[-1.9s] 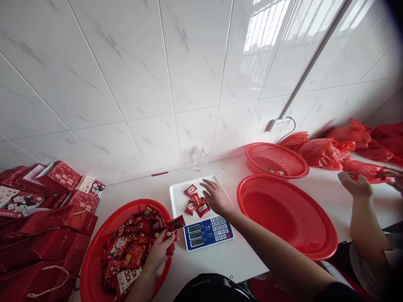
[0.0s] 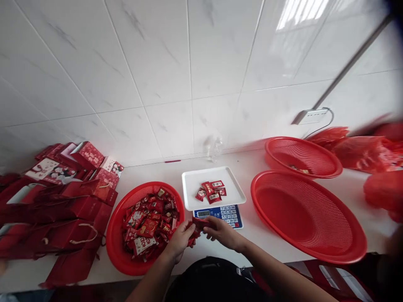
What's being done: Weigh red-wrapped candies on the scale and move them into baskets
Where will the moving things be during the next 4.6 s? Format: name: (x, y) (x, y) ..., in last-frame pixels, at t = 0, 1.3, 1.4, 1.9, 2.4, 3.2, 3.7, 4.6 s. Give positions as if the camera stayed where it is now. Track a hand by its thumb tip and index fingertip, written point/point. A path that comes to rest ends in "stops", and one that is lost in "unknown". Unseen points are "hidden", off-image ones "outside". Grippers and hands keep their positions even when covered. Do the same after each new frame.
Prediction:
red candy with white label: (217, 185) (217, 185) (217, 185) (217, 185) (217, 185) (217, 185) (218, 183) (226, 183)
handful of red candies: (198, 225) (198, 193) (200, 192) (211, 187) (208, 194) stops
left hand: (196, 222)/(196, 227) (193, 191)/(192, 193) (200, 188)/(199, 190) (224, 196)/(219, 183) (187, 194)/(182, 185) (172, 219)/(169, 215) (186, 225)/(178, 214) (185, 224)/(178, 213)
right hand: (203, 229)/(201, 227) (219, 242)/(214, 236) (222, 242)/(217, 236) (233, 239)/(227, 234) (228, 237)/(224, 232) (251, 219)/(246, 213) (220, 195)/(217, 184) (233, 188)/(228, 180)

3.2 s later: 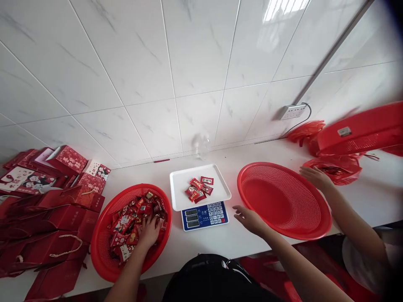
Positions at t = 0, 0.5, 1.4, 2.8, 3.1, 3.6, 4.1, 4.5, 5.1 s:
red candy with white label: (207, 180) (206, 181) (212, 181) (252, 196) stops
handful of red candies: (196, 193) (196, 193) (196, 193) (194, 191) (191, 190) (215, 181) (227, 189) (236, 195) (253, 207)
small bunch of red candies: hidden hidden hidden hidden hidden hidden hidden (134, 219) (143, 217)
left hand: (160, 221)/(158, 217) (174, 225)/(166, 215) (173, 225)/(166, 214) (173, 226)/(167, 214) (173, 232)/(169, 219) (169, 228)/(165, 219) (161, 227)/(160, 219) (140, 211)/(138, 212) (139, 215)/(138, 214)
right hand: (235, 214)/(231, 209) (207, 193)/(204, 182) (218, 186)/(213, 179) (193, 198)/(192, 185) (187, 195)/(185, 189) (213, 178)/(211, 177) unknown

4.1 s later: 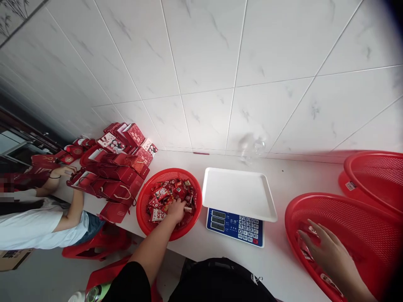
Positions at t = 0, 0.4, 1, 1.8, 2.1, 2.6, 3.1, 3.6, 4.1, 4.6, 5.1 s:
handful of red candies: (273, 207) (285, 220) (310, 248) stops
small bunch of red candies: hidden (167, 194) (173, 196) (238, 190) (242, 190) (239, 193) stops
large red square packet: hidden hidden hidden hidden hidden hidden hidden (175, 208) (187, 198) (227, 190) (227, 190)
left hand: (186, 211)/(187, 204) (172, 189)/(171, 190) (171, 192)/(170, 192) (230, 179)/(229, 182) (228, 183)/(224, 181) (225, 192)/(223, 188) (196, 184)/(194, 179) (180, 210)/(177, 203) (188, 190)/(193, 192) (230, 195)/(224, 182) (196, 186)/(198, 181)

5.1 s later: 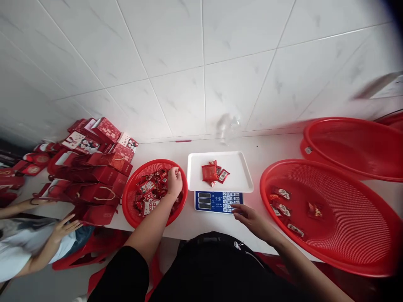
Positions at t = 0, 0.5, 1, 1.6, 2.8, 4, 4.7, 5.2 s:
large red square packet: (209, 173) (209, 173) (209, 173) (209, 173) (209, 173) (209, 173) (212, 171) (288, 182)
small orange-red candy: hidden hidden hidden (161, 179) (198, 171) stops
left hand: (180, 174)/(181, 169) (168, 200)/(168, 193) (164, 188)/(159, 182) (166, 183)/(164, 178) (196, 180)/(197, 175) (181, 200)/(180, 195) stops
right hand: (233, 213)/(228, 206) (225, 213)/(221, 207) (226, 215)/(223, 210) (225, 213)/(222, 208) (229, 214)/(224, 208) (251, 184)/(252, 175) (218, 173)/(210, 168) (284, 183)/(288, 175)

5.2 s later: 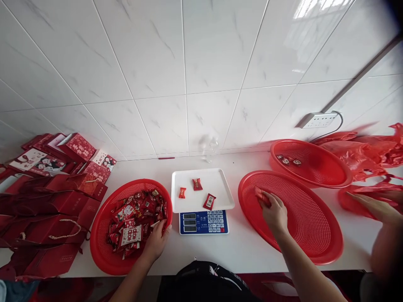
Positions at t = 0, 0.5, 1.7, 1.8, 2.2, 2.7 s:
large red square packet: (263, 197) (266, 213) stops
small orange-red candy: (183, 193) (183, 193) (260, 213) (262, 220) hidden hidden
red patterned candy packets: hidden hidden hidden hidden (157, 206) (139, 205)
left hand: (169, 226)/(168, 220) (169, 226)/(167, 221) (160, 222)/(155, 214) (165, 220)/(159, 206) (158, 211)/(157, 206) (145, 209)/(143, 207)
right hand: (260, 199)/(262, 191) (195, 193)/(199, 183) (253, 208)/(256, 201) (253, 211)/(258, 202) (245, 210)/(247, 201) (237, 208)/(236, 201)

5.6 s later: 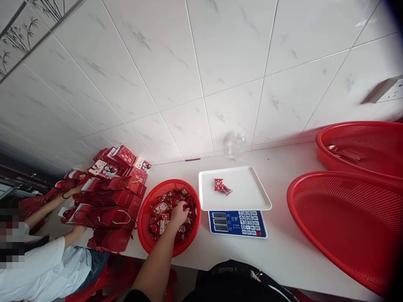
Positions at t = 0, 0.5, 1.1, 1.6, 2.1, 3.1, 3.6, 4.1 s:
red and gold candies: hidden hidden (185, 197) (221, 197) (222, 196) (227, 198) stops

